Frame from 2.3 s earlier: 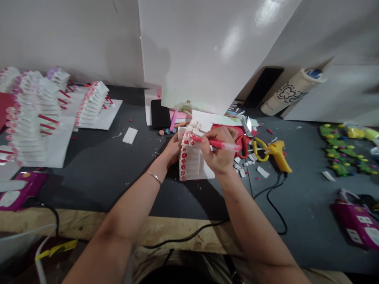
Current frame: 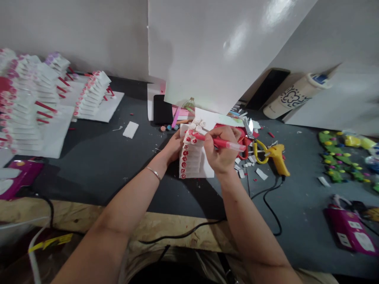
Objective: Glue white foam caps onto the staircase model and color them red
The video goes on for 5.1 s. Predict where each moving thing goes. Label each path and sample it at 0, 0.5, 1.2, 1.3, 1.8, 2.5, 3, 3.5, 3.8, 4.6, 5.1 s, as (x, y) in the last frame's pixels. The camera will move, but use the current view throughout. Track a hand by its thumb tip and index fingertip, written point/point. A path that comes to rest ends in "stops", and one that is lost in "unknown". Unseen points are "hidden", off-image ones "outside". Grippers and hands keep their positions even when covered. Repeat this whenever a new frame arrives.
red marker pen: (218, 142) (218, 142) (220, 143) (229, 139) (213, 144) (219, 143) (214, 140) (218, 142) (217, 141) (222, 141) (224, 142)
left hand: (198, 135)/(193, 129) (198, 136)/(193, 129) (197, 135)/(193, 129) (195, 135)/(191, 129) (195, 135)/(189, 133) stops
right hand: (208, 135)/(206, 141) (208, 135)/(207, 140) (210, 135)/(209, 142) (219, 131)/(215, 137) (200, 137)/(200, 143) (211, 137)/(209, 143) (207, 132)/(206, 140) (210, 135)/(208, 143) (209, 134)/(206, 139) (211, 134)/(208, 140) (213, 134)/(210, 139)

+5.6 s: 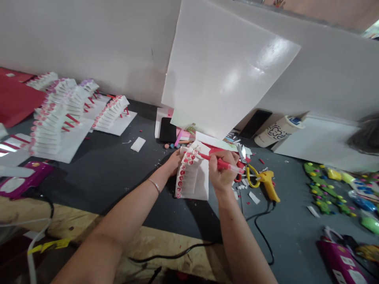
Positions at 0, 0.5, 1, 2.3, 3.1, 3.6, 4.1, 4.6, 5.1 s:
red marker pen: (220, 163) (219, 162) (220, 161) (220, 162) (219, 162) (210, 162) (213, 162) (213, 164) (209, 163)
right hand: (212, 156)/(210, 161) (211, 155)/(208, 160) (213, 155)/(209, 160) (213, 156)/(209, 160) (209, 156)/(206, 159) (204, 157)/(203, 160) (206, 156)/(204, 159) (205, 157)/(204, 161) (203, 156)/(201, 159)

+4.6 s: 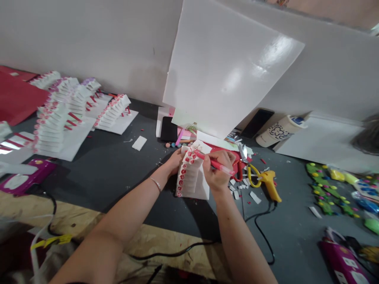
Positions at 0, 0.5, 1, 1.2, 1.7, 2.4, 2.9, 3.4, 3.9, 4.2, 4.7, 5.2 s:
red marker pen: (214, 163) (210, 161) (212, 163) (208, 162) (212, 164) (212, 163) (209, 168) (209, 166) (210, 164) (212, 165) (221, 166) (217, 163)
right hand: (206, 155)/(205, 160) (204, 155)/(202, 158) (203, 156)/(202, 159) (203, 157)/(201, 158) (204, 156)/(202, 159) (204, 157)/(202, 160) (202, 158)/(202, 162) (204, 157)/(203, 162) (205, 156)/(203, 160) (207, 156)/(205, 161) (216, 155)/(213, 161) (215, 154)/(212, 160)

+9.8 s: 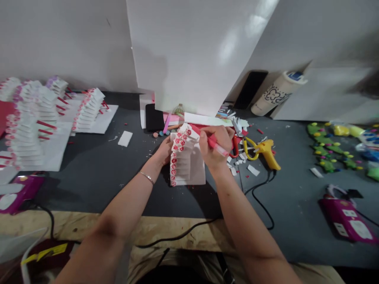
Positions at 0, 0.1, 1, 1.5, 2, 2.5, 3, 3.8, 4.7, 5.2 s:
red marker pen: (209, 140) (210, 142) (220, 148) (219, 152) (222, 159) (212, 147) (212, 148) (210, 146) (220, 142) (210, 138)
white foam staircase model with red caps: (184, 158) (184, 158) (183, 156) (180, 153) (178, 151) (179, 150) (178, 152) (180, 153) (179, 150) (184, 157)
left hand: (184, 141)/(180, 137) (184, 141)/(179, 138) (183, 135)/(182, 131) (181, 132)/(181, 129) (176, 127)/(179, 124) (177, 131)/(176, 127) (180, 136)/(178, 129) (179, 134)/(178, 131) (170, 134)/(171, 135) (176, 144)/(175, 140)
right hand: (204, 133)/(201, 138) (204, 134)/(202, 140) (212, 137)/(210, 147) (211, 141)/(208, 149) (210, 143)/(208, 152) (205, 135)/(202, 143) (205, 138)/(203, 144) (202, 137)/(199, 142) (210, 132)/(207, 132) (200, 131)/(200, 132)

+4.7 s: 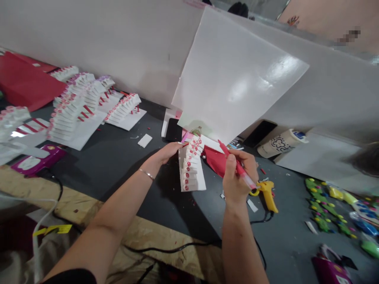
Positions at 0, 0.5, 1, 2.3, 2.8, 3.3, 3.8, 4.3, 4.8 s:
red marker pen: (237, 166) (228, 161) (216, 161) (218, 163) (218, 163) (214, 161) (218, 161) stops
white foam staircase model with red caps: (192, 163) (194, 171) stops
left hand: (188, 147)/(189, 148) (190, 157)/(190, 154) (193, 159)/(192, 155) (193, 161)/(195, 154) stops
right hand: (232, 156)/(228, 155) (221, 153)/(220, 154) (208, 155)/(208, 156) (212, 155)/(210, 159) (211, 155)/(209, 158) (209, 155)/(207, 158) (212, 155)/(210, 159) (213, 155)/(211, 159) (215, 154)/(212, 156)

